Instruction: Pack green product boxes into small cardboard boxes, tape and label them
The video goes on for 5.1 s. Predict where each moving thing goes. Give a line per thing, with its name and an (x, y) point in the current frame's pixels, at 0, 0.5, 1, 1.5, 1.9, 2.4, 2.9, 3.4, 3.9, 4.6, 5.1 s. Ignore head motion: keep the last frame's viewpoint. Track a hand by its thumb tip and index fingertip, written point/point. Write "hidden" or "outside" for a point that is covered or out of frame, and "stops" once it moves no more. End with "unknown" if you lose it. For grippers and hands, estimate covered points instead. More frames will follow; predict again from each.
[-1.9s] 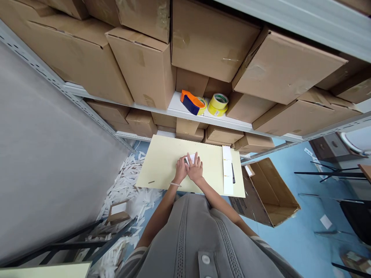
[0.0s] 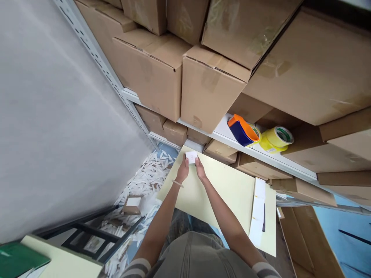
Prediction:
left hand: (188, 158)/(185, 153) (145, 204)/(138, 193) outside unknown

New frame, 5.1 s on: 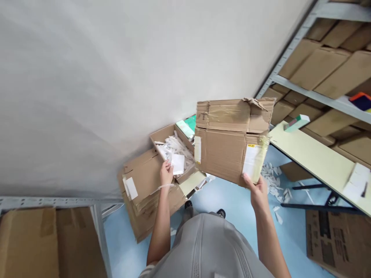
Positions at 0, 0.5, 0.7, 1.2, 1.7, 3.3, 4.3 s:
small brown cardboard box: (231, 141) (289, 162) (295, 164) (317, 166) (339, 150) (331, 145) (337, 146)
left hand: (173, 166)/(170, 160) (222, 159)/(217, 150) (259, 161)/(254, 150) (306, 155)/(304, 146) (331, 142)/(329, 136) (331, 138)/(327, 134) (330, 138)/(331, 136)
right hand: (245, 176)/(245, 168) (315, 198)/(308, 191) (330, 203)/(319, 198) (351, 195)/(339, 194) (370, 166)/(360, 170) (362, 151)/(356, 153) (368, 150)/(362, 154)

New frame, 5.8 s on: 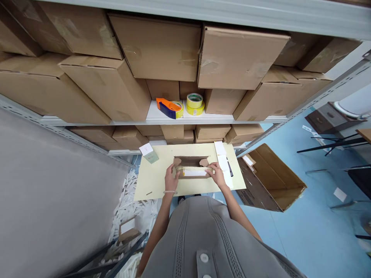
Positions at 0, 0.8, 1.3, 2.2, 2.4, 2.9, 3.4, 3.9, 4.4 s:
orange and blue tape dispenser: (169, 109) (169, 109) (169, 109) (169, 109) (169, 109) (169, 109) (166, 108) (201, 147) (205, 158)
left hand: (178, 172)/(174, 164) (178, 172)/(178, 165) (178, 172)/(175, 163) (183, 173)/(181, 163) (192, 176)/(191, 164) (190, 176)/(192, 164) stops
right hand: (207, 169)/(207, 168) (206, 167)/(204, 155) (206, 169)/(203, 161) (200, 168)/(204, 158) (200, 168)/(204, 158) (189, 144)/(189, 136) (167, 114)/(168, 111) (209, 138)/(211, 147) (211, 149)/(218, 157)

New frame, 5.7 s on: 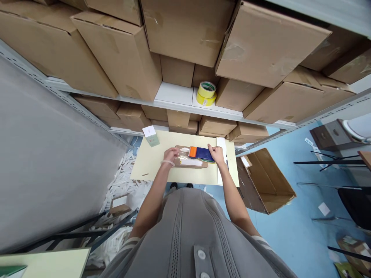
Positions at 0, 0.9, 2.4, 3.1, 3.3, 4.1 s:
orange and blue tape dispenser: (201, 154) (196, 157) (200, 151) (215, 159) (215, 158) (213, 154)
left hand: (180, 150)/(178, 150) (176, 155)/(172, 158) (183, 164)/(189, 145) (180, 164)/(179, 150) (192, 167)/(190, 152) (197, 167)/(194, 151)
right hand: (207, 145)/(214, 155) (200, 148)/(204, 158) (204, 142)/(208, 152) (219, 150)/(221, 158) (219, 150)/(221, 158) (216, 146)/(219, 152)

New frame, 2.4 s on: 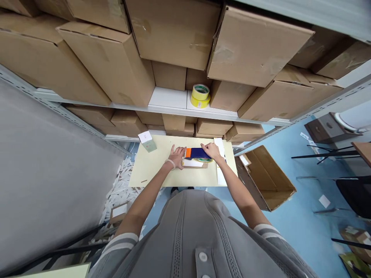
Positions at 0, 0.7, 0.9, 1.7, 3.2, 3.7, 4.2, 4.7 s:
small brown cardboard box: (191, 158) (185, 163) stops
orange and blue tape dispenser: (198, 154) (213, 160) (213, 160) (210, 155) (210, 168) (218, 168) (175, 101) (174, 97)
left hand: (182, 168)/(186, 148) (179, 168)/(177, 154) (191, 170)/(188, 155) (196, 170)/(192, 154) (199, 169)/(194, 151) stops
right hand: (201, 144)/(205, 154) (217, 151)/(219, 158) (217, 151)/(219, 159) (213, 147)/(216, 153) (211, 161)/(214, 165) (222, 158)/(219, 166) (177, 107)/(182, 107) (172, 101)/(175, 98)

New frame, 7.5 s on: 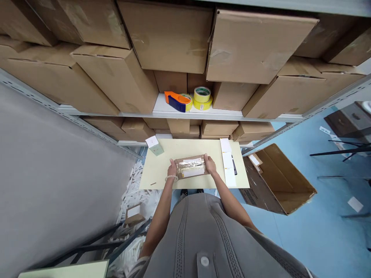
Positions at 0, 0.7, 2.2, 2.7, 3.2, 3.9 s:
small brown cardboard box: (191, 167) (190, 157) outside outside outside outside
left hand: (171, 157)/(178, 164) (172, 158)/(178, 160) outside outside outside outside
right hand: (206, 154)/(203, 159) (212, 156)/(203, 158) (112, 264)/(112, 259) outside outside outside

